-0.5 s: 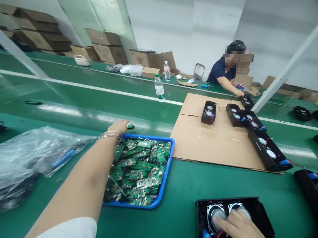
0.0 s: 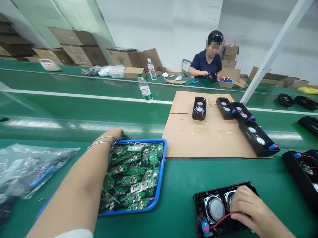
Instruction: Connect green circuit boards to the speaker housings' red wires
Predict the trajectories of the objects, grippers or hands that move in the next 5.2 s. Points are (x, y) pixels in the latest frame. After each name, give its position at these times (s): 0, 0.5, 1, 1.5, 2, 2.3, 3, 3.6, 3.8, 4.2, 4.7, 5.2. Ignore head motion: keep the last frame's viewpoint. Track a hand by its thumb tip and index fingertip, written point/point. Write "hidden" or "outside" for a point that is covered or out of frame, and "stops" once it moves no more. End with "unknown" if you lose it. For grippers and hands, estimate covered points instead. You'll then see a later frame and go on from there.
black speaker housing: (228, 210) (228, 210) (228, 210) (228, 210) (228, 210) (228, 210) (228, 210) (228, 210) (228, 210) (220, 199) (218, 196) (218, 196)
green circuit board: (124, 136) (158, 133) (190, 201) (195, 200) (194, 196) (196, 201) (198, 203) (200, 208) (202, 205) (184, 219) (198, 208) (206, 196)
left hand: (135, 130)/(133, 128) (153, 123)/(145, 128) (188, 194)/(192, 182) (196, 199)/(200, 192) (198, 203)/(195, 188) (200, 204)/(195, 198) (200, 206)/(199, 197) (200, 215)/(201, 212) (199, 209)/(199, 210) (184, 222)/(185, 204) (203, 216)/(198, 203) (208, 201)/(204, 184)
right hand: (230, 214)/(234, 219) (234, 210)/(233, 209) (234, 207)/(231, 207) (212, 204)/(213, 215) (208, 206)/(209, 219) (205, 203)/(205, 218) (209, 204)/(207, 217) (208, 211)/(202, 211) (205, 217)/(204, 208) (213, 219)/(215, 191) (225, 208)/(223, 219) (227, 193)/(219, 197)

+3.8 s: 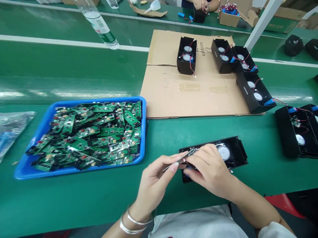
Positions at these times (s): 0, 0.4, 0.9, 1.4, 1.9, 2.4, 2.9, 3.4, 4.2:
black speaker housing: (214, 158) (206, 152) (203, 150) stops
green circuit board: (181, 159) (155, 174) (178, 162) (187, 151) (188, 150) (188, 149) (185, 151) (177, 160) (173, 164)
left hand: (178, 163)/(179, 163) (157, 175)/(165, 158) (184, 167)/(181, 157) (191, 155)/(189, 141) (191, 153)/(191, 141) (191, 151)/(192, 140) (189, 154)/(190, 145) (182, 163)/(183, 156) (176, 168)/(180, 160)
right hand: (186, 168)/(185, 161) (198, 167)/(202, 146) (210, 159)/(206, 167) (213, 148)/(204, 151) (202, 149)/(201, 150) (200, 149)/(198, 148) (199, 150)/(199, 154) (171, 120)/(169, 124) (202, 132)/(199, 136)

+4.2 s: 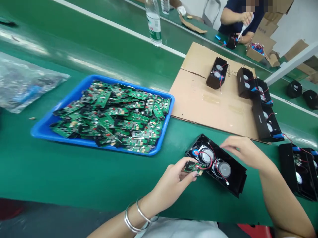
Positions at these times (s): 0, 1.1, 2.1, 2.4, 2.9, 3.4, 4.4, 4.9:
black speaker housing: (217, 165) (217, 165) (217, 165) (217, 165) (217, 165) (217, 165) (217, 166) outside
green circuit board: (194, 168) (208, 162) (209, 164) (206, 159) (209, 160) (212, 163) (211, 162) outside
left hand: (197, 173)/(199, 166) (210, 166)/(211, 159) (212, 167)/(218, 164) (208, 161)/(209, 154) (214, 162)/(215, 155) (215, 165)/(220, 159) (217, 131)/(211, 129) (234, 94)/(223, 80)
right hand: (222, 145)/(217, 149) (218, 166)/(213, 173) (215, 163)/(211, 165) (214, 163)/(213, 157) (221, 166)/(214, 170) (219, 165)/(215, 165) (234, 193)/(234, 167) outside

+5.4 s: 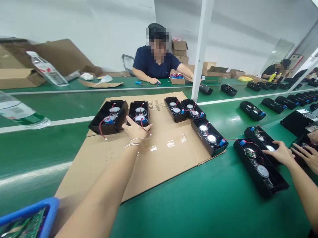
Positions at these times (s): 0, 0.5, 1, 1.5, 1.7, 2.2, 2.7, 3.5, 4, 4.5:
black speaker housing: (267, 146) (261, 142) stops
black speaker housing: (139, 114) (147, 154) outside outside stops

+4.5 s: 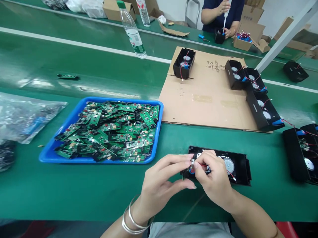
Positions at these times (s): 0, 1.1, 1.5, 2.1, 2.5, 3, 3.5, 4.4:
green circuit board: (191, 167) (186, 169) (182, 180) (202, 166) (205, 167) (204, 168) (208, 172) (207, 166)
left hand: (195, 185)/(194, 164) (184, 177)/(189, 157) (180, 178)/(180, 170) (204, 167)/(199, 158) (206, 171)/(206, 160) (204, 173)/(207, 160) (205, 177)/(218, 171) (211, 172)/(211, 159)
right hand: (196, 161)/(200, 175) (218, 162)/(207, 161) (230, 172)/(220, 177) (220, 168)/(217, 172) (213, 170)/(211, 177) (212, 170)/(211, 181) (214, 166)/(209, 163) (221, 170)/(218, 174)

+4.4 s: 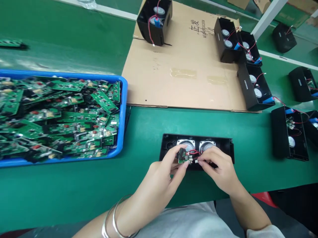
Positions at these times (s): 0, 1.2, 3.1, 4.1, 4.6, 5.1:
black speaker housing: (197, 151) (197, 151) outside hidden hidden hidden
black speaker housing: (155, 21) (155, 21) (197, 136) (205, 146) (206, 154) (206, 154)
green circuit board: (11, 44) (11, 44) (11, 44) (39, 40) (16, 29) (134, 153)
left hand: (188, 164)/(189, 148) (188, 162)/(192, 152) (169, 150)/(163, 119) (57, 35)/(50, 27) (27, 34)/(59, 36) (135, 157)/(133, 148)
right hand: (201, 160)/(198, 164) (194, 166)/(199, 152) outside (153, 149)/(142, 152) (192, 133)/(193, 133) (179, 153)/(176, 159)

